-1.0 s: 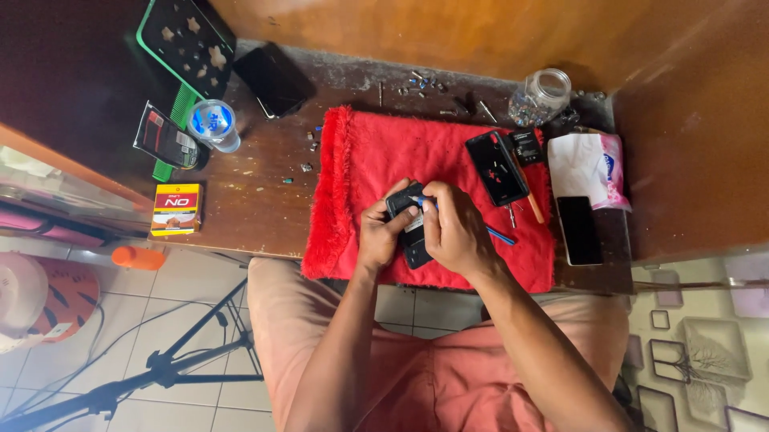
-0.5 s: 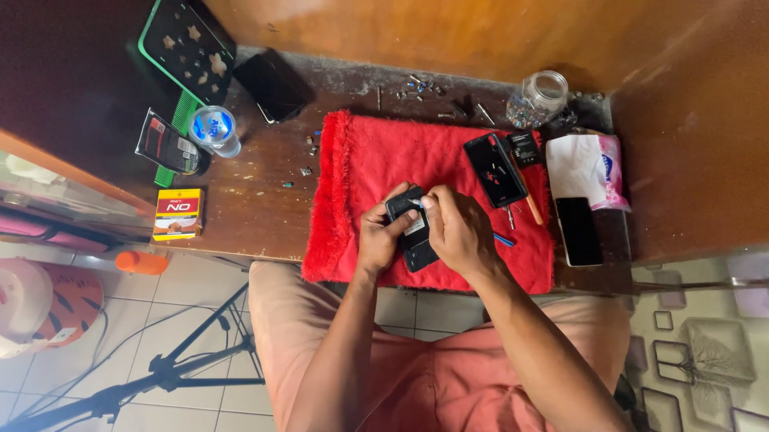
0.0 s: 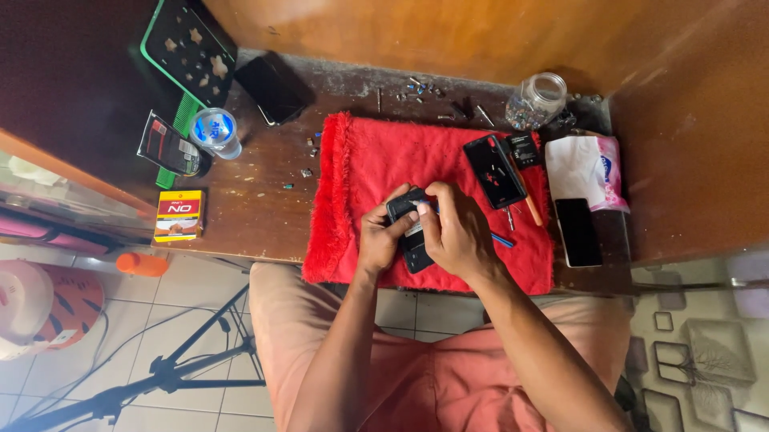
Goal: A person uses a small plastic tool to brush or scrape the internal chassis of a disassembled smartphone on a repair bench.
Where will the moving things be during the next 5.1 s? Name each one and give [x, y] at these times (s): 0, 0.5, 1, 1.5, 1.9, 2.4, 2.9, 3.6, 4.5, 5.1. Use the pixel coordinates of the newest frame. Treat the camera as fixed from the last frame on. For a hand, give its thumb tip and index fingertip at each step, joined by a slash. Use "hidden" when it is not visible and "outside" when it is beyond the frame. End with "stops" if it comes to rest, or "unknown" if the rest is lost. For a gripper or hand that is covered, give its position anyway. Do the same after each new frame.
small blue plastic tool: [429, 205] [431, 206] [431, 207] [430, 207] [430, 208] [429, 207] [433, 210] [430, 208] [432, 210] [449, 207]

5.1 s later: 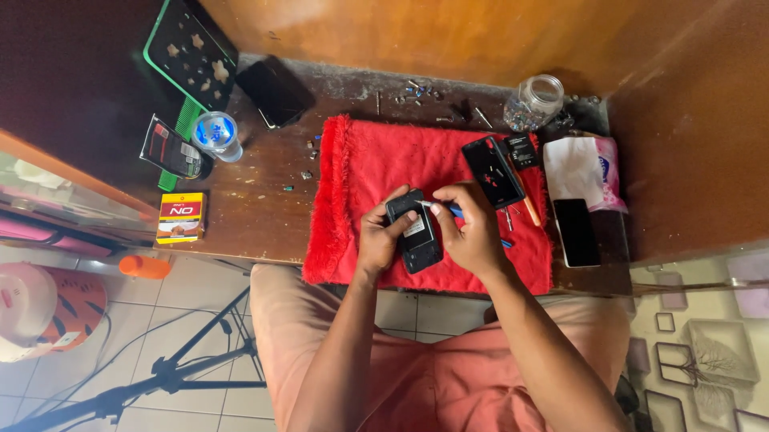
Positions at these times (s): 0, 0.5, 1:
small blue plastic tool: [447, 208] [440, 210] [457, 186]
right hand: [433, 202]/[434, 195] [425, 204]/[425, 199] [451, 182]/[451, 175]

